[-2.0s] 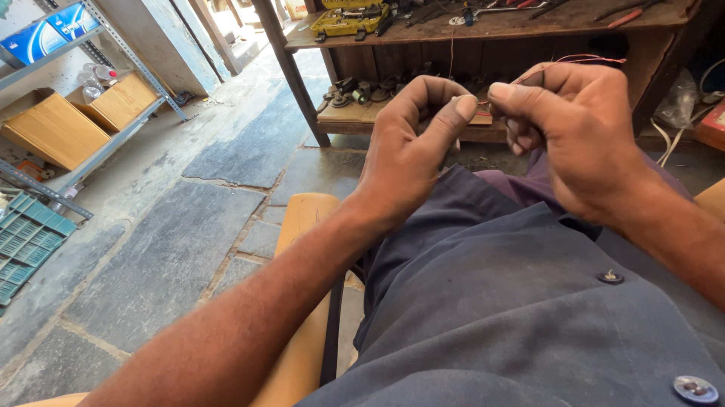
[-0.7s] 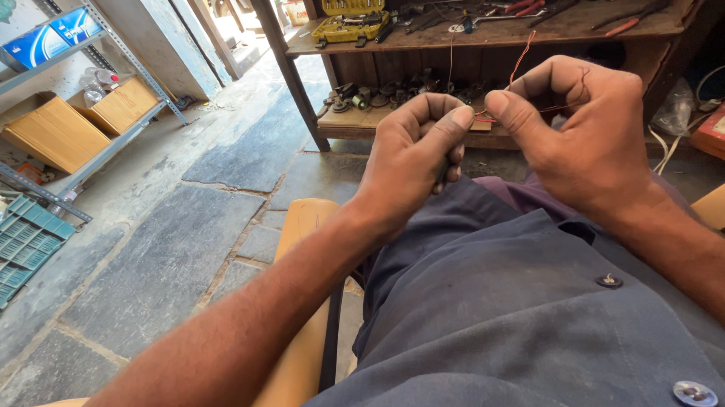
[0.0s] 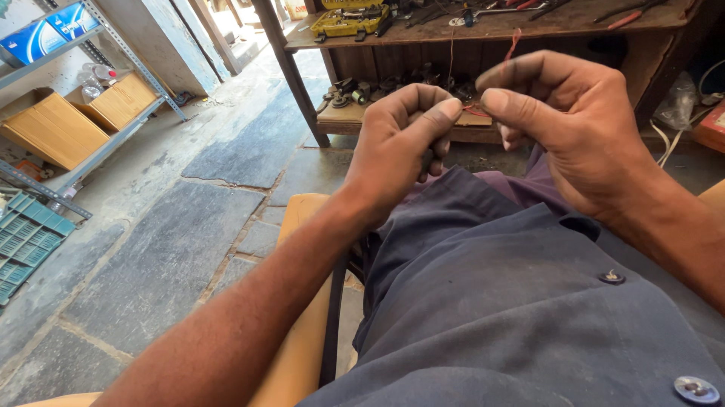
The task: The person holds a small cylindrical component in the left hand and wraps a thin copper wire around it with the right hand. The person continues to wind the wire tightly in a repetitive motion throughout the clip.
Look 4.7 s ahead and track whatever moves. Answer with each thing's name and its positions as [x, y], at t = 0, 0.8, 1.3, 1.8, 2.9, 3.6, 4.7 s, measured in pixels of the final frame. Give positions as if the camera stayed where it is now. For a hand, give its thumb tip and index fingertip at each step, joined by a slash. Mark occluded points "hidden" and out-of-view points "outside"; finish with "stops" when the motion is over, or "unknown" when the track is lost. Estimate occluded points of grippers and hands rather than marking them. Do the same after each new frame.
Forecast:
small cylindrical motor armature: [427, 159] [428, 172] [443, 145] [421, 160] [437, 140] [416, 164] [428, 140]
thin copper wire: [510, 54] [501, 90] [503, 75] [505, 80] [513, 69] [499, 89] [507, 78]
left hand: [453, 101]/[456, 112] [463, 120]/[476, 131] [480, 121]/[465, 114] [452, 106]/[464, 114] [482, 115]/[464, 114] [450, 105]/[456, 124] [474, 111]/[457, 111]
right hand: [493, 100]/[487, 87] [484, 108]/[500, 115] [508, 86]/[514, 104] [506, 111]/[484, 75] [511, 80]/[516, 93] [518, 96]/[484, 75] [510, 85]/[507, 95]

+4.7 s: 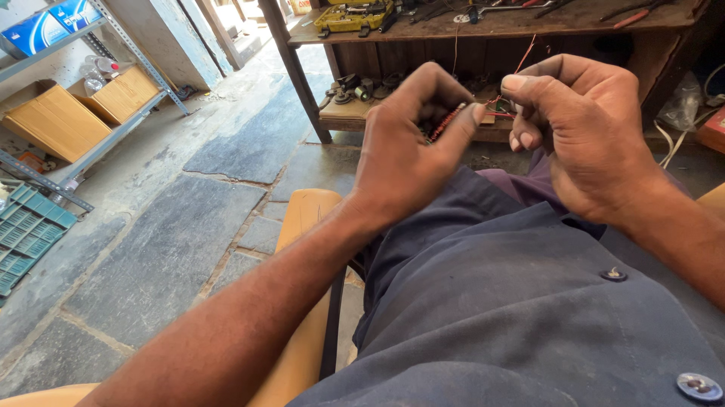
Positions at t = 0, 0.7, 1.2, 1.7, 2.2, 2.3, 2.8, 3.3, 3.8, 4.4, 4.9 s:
small cylindrical motor armature: [434, 133] [414, 156] [424, 159] [430, 144] [412, 157] [411, 159] [418, 168] [418, 166] [410, 162] [419, 158] [426, 129]
thin copper wire: [515, 72] [505, 88] [502, 95] [524, 75] [503, 85] [503, 84] [523, 102] [511, 104] [482, 110] [497, 106] [527, 75]
left hand: [481, 105]/[464, 105] [450, 98]/[459, 116] [460, 100]/[453, 124] [473, 122]/[462, 113] [447, 100]/[444, 118] [448, 98]/[445, 122] [467, 113]/[478, 139] [459, 111]/[470, 132] [447, 106]/[444, 122] [454, 107]/[443, 126] [471, 103]/[449, 106]
right hand: [518, 79]/[515, 89] [530, 107]/[482, 75] [515, 74]/[520, 78] [520, 83]/[524, 104] [521, 105]/[481, 69] [547, 113]/[483, 79] [537, 111]/[514, 124] [532, 100]/[526, 98] [490, 119]/[503, 100] [490, 119]/[515, 112] [511, 91]/[507, 111]

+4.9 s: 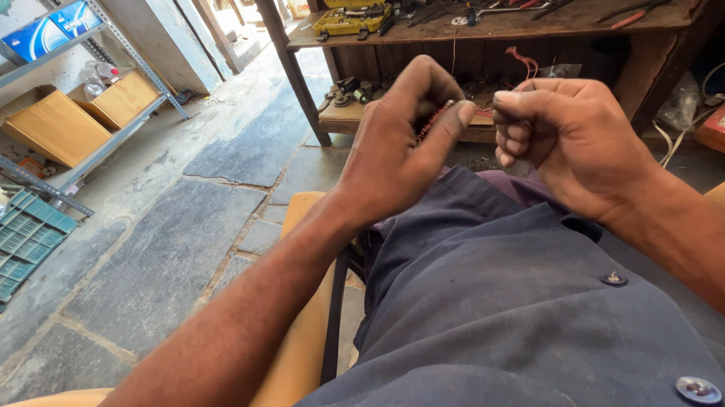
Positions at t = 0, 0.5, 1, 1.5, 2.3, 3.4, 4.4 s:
small cylindrical motor armature: [423, 132] [406, 160] [402, 163] [414, 135] [412, 161] [428, 163] [415, 160]
thin copper wire: [523, 77] [500, 110] [518, 98] [539, 89] [502, 100] [513, 94] [499, 97]
left hand: [468, 105]/[446, 109] [448, 102]/[444, 123] [449, 112]/[436, 134] [468, 107]/[450, 113] [450, 103]/[451, 116] [468, 103]/[457, 114] [456, 99]/[449, 110]
right hand: [508, 93]/[504, 113] [528, 149]/[486, 78] [498, 116]/[509, 107] [504, 87]/[521, 93] [523, 90]/[509, 81] [518, 69]/[531, 87] [532, 71]/[503, 58]

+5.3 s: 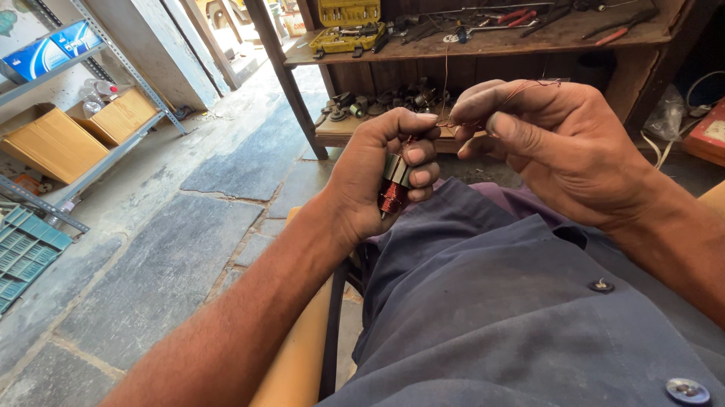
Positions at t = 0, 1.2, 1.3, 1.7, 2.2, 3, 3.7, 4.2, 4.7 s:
small cylindrical motor armature: [397, 172] [392, 139] [387, 139] [379, 143] [356, 128] [368, 157] [374, 162] [372, 163] [365, 162]
thin copper wire: [464, 120] [476, 110] [473, 114] [439, 135] [417, 139] [417, 141] [425, 149] [423, 140] [422, 136]
left hand: [428, 113]/[418, 133] [435, 108]/[422, 119] [432, 116]/[417, 124] [413, 130]/[398, 125] [388, 123]/[378, 129] [388, 120]/[385, 126] [399, 124]/[390, 130] [393, 120]/[388, 128] [386, 117]/[385, 127]
right hand: [501, 126]/[469, 114] [494, 98]/[497, 97] [489, 104]/[491, 106] [462, 122]/[460, 134] [438, 132]/[442, 137] [446, 146]/[441, 138] [446, 156]/[447, 161] [436, 164]/[441, 134] [443, 146]/[450, 134]

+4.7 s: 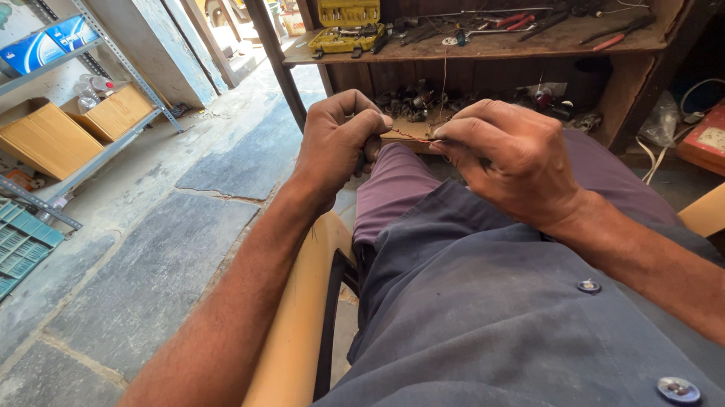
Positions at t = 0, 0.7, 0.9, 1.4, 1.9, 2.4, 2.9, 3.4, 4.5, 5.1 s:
thin copper wire: [417, 137] [413, 139] [421, 138] [415, 136] [395, 123] [418, 125] [422, 131] [419, 133] [424, 108] [416, 122]
left hand: [382, 118]/[380, 127] [382, 115]/[379, 126] [388, 116]/[381, 124] [386, 111]/[379, 120] [370, 109]/[369, 120] [382, 112]/[377, 122] [384, 111]/[379, 120] [384, 114]/[379, 122] [371, 102]/[370, 110] [371, 105]/[368, 116]
right hand: [437, 147]/[444, 135] [430, 154]/[439, 140] [439, 138]/[450, 137] [440, 137]/[433, 148] [468, 161]/[415, 114] [456, 125]/[436, 112] [445, 136]/[456, 137] [449, 126]/[445, 140] [472, 98]/[447, 84] [437, 132]/[445, 117]

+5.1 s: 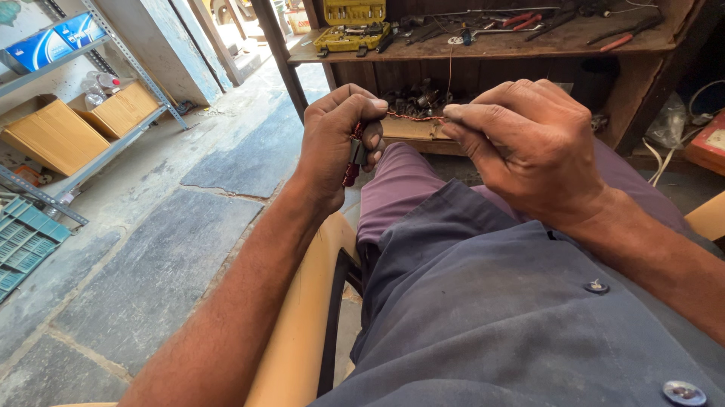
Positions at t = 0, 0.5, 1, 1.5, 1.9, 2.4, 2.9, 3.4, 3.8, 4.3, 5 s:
left hand: [379, 102]/[375, 113] [384, 101]/[378, 112] [382, 102]/[378, 113] [393, 107]/[390, 117] [384, 103]/[383, 115] [384, 103]/[379, 113] [389, 104]/[383, 115] stops
right hand: [446, 129]/[454, 114] [442, 129]/[454, 109] [435, 139]/[451, 125] [475, 118]/[470, 135] [443, 139]/[454, 103] [450, 128]/[446, 116] [459, 132]/[466, 133] [446, 139]/[446, 144] [455, 126]/[437, 113] [440, 141]/[455, 141] [453, 130]/[445, 155]

